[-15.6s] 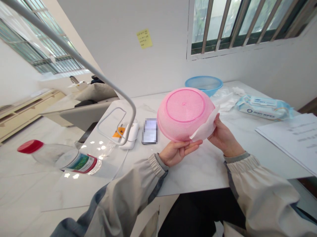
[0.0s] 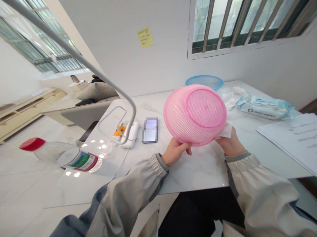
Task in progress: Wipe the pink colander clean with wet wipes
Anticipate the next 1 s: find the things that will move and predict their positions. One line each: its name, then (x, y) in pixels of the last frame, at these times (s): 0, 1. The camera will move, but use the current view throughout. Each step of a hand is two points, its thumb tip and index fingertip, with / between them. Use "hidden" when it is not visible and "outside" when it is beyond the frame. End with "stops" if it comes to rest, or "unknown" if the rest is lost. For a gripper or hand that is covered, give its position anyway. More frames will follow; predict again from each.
white wet wipe: (226, 132) (233, 132)
left hand: (193, 144)/(191, 152) (199, 150)/(195, 150)

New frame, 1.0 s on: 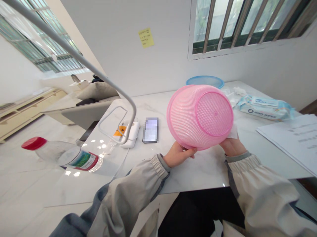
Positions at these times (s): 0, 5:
white wet wipe: (233, 132) (239, 129)
left hand: (200, 150)/(196, 150) (190, 140)/(191, 144)
right hand: (225, 115)/(222, 114) (238, 113)/(232, 113)

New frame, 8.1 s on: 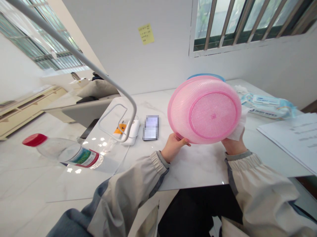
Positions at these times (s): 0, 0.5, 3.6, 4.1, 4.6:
pink plastic colander: (205, 110) (203, 111) (207, 110) (206, 111) (213, 108)
left hand: (190, 139)/(191, 139) (199, 147)/(201, 141) (197, 142)/(194, 141) (183, 129)/(186, 128) (195, 141)/(202, 137)

